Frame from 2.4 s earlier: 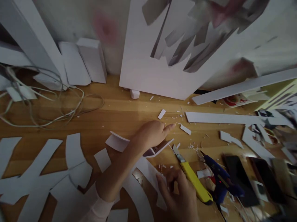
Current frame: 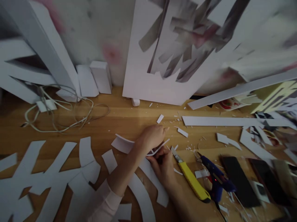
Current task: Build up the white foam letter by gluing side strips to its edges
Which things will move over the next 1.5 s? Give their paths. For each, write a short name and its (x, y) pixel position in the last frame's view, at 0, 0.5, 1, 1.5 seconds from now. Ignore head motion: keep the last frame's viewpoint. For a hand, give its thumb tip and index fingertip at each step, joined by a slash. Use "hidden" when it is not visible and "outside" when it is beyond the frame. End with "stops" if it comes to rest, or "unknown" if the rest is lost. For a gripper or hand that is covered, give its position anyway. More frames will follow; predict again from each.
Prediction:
left hand: (168, 127)/(164, 133) (143, 155)/(141, 156) (143, 154)/(145, 156) (146, 156)/(145, 155)
right hand: (149, 155)/(157, 157) (149, 154)/(156, 157) (147, 154)/(155, 148) (147, 155)/(154, 141)

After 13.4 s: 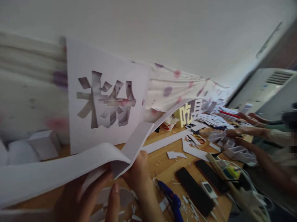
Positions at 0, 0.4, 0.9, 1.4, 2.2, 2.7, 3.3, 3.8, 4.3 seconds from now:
white foam letter with curved side strip: (100, 176) (89, 179) (87, 185) (93, 183) (74, 196) (61, 204) (75, 193) (61, 181) (62, 180)
short white foam strip: (138, 141) (136, 138) (137, 137) (138, 138) (139, 151) (140, 159) (133, 154) (114, 139) (113, 141)
left hand: (110, 184)/(111, 170) (112, 184)/(112, 166) (113, 190)/(113, 167) (114, 192)/(115, 168) unknown

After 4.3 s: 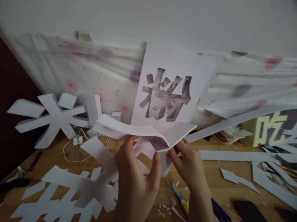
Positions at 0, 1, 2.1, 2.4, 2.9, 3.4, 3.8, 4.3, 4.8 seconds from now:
white foam letter with curved side strip: (142, 148) (140, 149) (153, 155) (138, 150) (124, 206) outside outside (149, 215) (151, 204)
short white foam strip: (180, 133) (178, 134) (198, 143) (175, 139) (158, 183) (160, 197) (157, 184) (160, 177) (161, 171)
yellow utility knife: (183, 202) (183, 202) (183, 202) (183, 202) (183, 202) (182, 203) (198, 218) (177, 201) (185, 207)
left hand: (153, 152)/(137, 135) (150, 152)/(135, 135) (164, 163)/(149, 140) (145, 148)/(136, 137) (141, 190)/(135, 176) (137, 203)/(136, 188) (137, 207)/(136, 187) (148, 213)/(153, 210) (149, 200)/(150, 188)
right hand: (169, 144)/(170, 153) (166, 145)/(168, 154) (213, 141)/(201, 124) (227, 160)/(232, 144) outside outside outside (177, 213)/(172, 190) (172, 205)/(175, 185)

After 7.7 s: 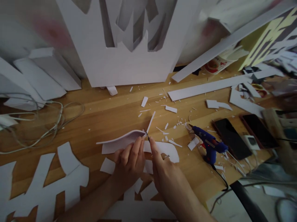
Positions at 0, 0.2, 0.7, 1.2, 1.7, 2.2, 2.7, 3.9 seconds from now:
white foam letter with curved side strip: (144, 163) (148, 163) (149, 164) (147, 168) (148, 174) (144, 184) (148, 179) (164, 150)
short white foam strip: (151, 122) (151, 123) (152, 122) (153, 123) (154, 125) (154, 126) (166, 137) (161, 115)
yellow utility knife: (150, 141) (149, 141) (147, 139) (148, 140) (151, 146) (154, 152) (159, 152) (184, 129)
left hand: (141, 151)/(143, 140) (142, 151)/(143, 139) (143, 150)/(142, 139) (143, 151)/(144, 138) (143, 152)/(144, 140) (142, 154)/(142, 138) (141, 155)/(143, 140) (157, 120)/(155, 118)
right hand: (157, 166)/(150, 139) (155, 166)/(150, 139) (154, 165)/(148, 139) (161, 167)/(151, 142) (160, 167)/(151, 141) (155, 167)/(152, 144) (167, 169)/(159, 146) (183, 134)/(181, 134)

